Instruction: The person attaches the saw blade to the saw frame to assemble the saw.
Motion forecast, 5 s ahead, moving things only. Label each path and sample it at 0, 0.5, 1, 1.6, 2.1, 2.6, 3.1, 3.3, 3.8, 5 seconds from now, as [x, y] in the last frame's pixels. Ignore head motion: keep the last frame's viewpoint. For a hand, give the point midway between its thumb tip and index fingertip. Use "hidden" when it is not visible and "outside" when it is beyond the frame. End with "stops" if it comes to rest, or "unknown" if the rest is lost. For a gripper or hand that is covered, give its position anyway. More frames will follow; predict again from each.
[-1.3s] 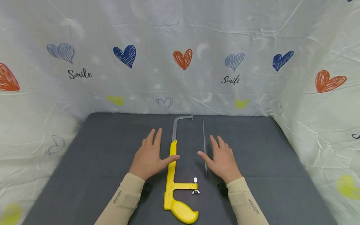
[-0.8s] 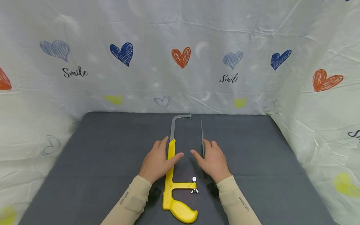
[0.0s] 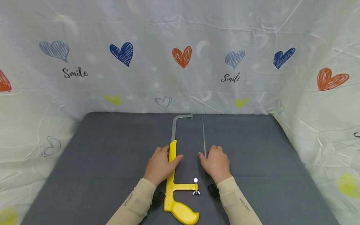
thin metal saw blade: [205, 147] [205, 147] [205, 147] [204, 147] [204, 148] [203, 148] [197, 147] stops
right hand: [194, 153] [196, 157] [196, 158] [195, 159] [195, 154] [193, 155] [188, 154] [187, 154] stops

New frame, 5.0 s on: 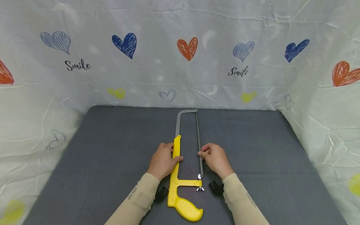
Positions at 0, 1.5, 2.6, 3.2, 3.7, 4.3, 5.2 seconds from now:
left hand: [167, 150] [168, 150] [166, 168] stops
right hand: [189, 151] [188, 152] [190, 177] [187, 188] stops

